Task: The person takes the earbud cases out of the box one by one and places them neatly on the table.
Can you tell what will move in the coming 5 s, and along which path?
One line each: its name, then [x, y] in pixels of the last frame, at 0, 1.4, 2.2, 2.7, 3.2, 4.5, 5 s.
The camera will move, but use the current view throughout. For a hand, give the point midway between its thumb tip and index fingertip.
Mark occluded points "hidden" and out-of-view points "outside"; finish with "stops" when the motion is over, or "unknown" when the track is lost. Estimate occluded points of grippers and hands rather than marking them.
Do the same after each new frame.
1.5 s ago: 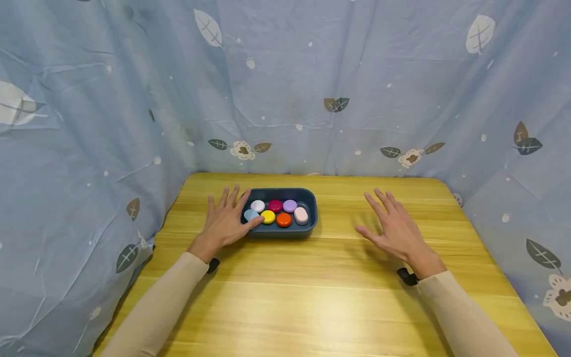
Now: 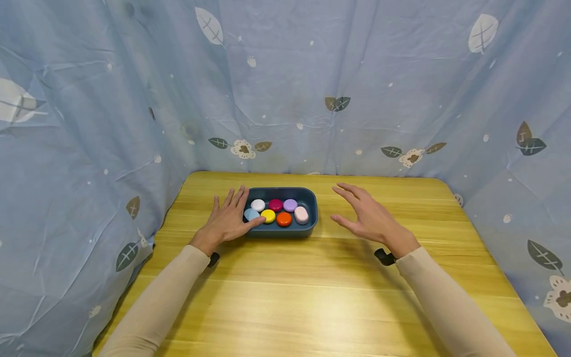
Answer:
right hand: [330, 203] [302, 201] [294, 206] [291, 211] stops

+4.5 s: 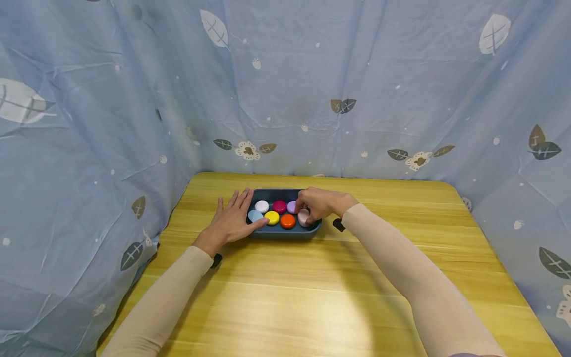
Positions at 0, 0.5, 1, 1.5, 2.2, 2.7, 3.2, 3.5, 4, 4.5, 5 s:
pink earbud case: [304, 217] [302, 216] [301, 214] [301, 210] [316, 200] [337, 201] [345, 207] stops
right hand: [297, 219] [295, 217] [295, 214] [295, 211] [312, 200] [333, 202] [340, 207] [339, 207] [339, 206] [333, 200] [321, 196]

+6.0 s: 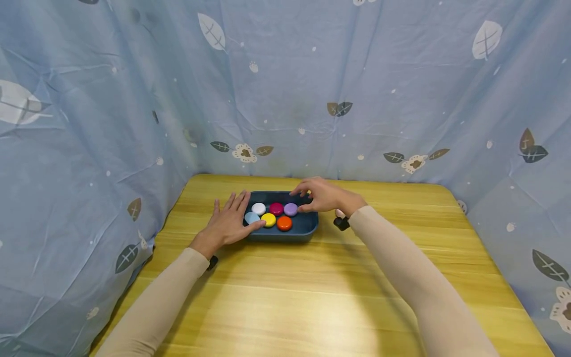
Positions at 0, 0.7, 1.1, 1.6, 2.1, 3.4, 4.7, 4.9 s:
orange earbud case: [284, 223] [284, 223] [284, 223] [284, 223] [284, 225] [282, 221] [301, 206] [306, 204]
right hand: [292, 204] [281, 216] [280, 220] [282, 223] [281, 225] [279, 222] [298, 208] [304, 206]

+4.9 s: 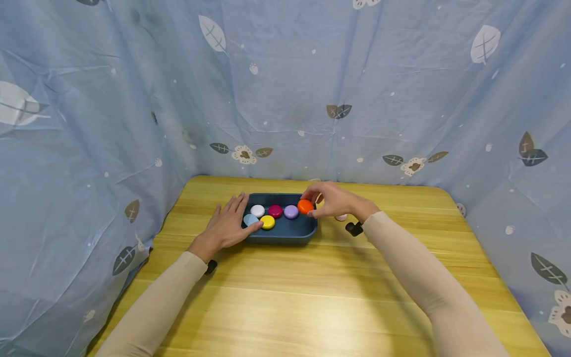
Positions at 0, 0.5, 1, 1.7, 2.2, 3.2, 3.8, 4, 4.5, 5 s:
orange earbud case: [305, 206] [320, 206] [335, 205] [357, 209] [359, 213] stops
right hand: [303, 208] [318, 207] [332, 208] [354, 210] [356, 215] [338, 203] [316, 202] [307, 202] [288, 203] [270, 209]

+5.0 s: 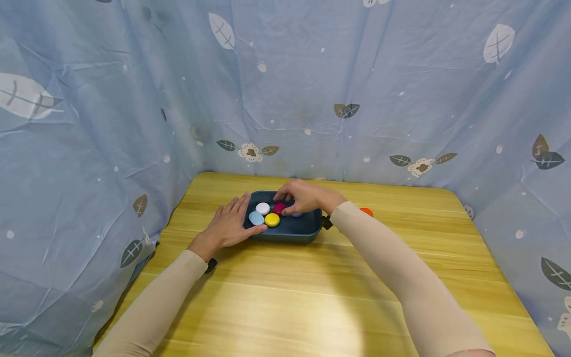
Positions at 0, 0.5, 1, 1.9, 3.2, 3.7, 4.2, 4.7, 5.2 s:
yellow earbud case: [272, 220] [272, 220] [272, 220] [272, 220] [272, 215] [277, 212] [291, 207] [309, 202] [337, 199]
right hand: [276, 208] [270, 217] [269, 221] [267, 222] [268, 217] [273, 214] [286, 209] [305, 204] [332, 202]

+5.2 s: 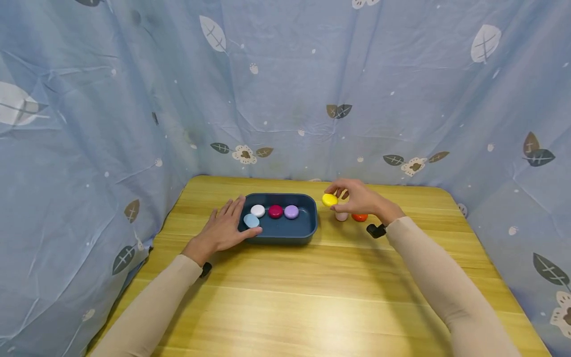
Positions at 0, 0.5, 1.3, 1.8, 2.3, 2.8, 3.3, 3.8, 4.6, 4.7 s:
yellow earbud case: [330, 199] [362, 205] [378, 216] stops
right hand: [326, 202] [358, 206] [375, 218] [368, 209] [353, 203] [331, 201] [304, 203] [279, 205] [256, 216] [254, 218]

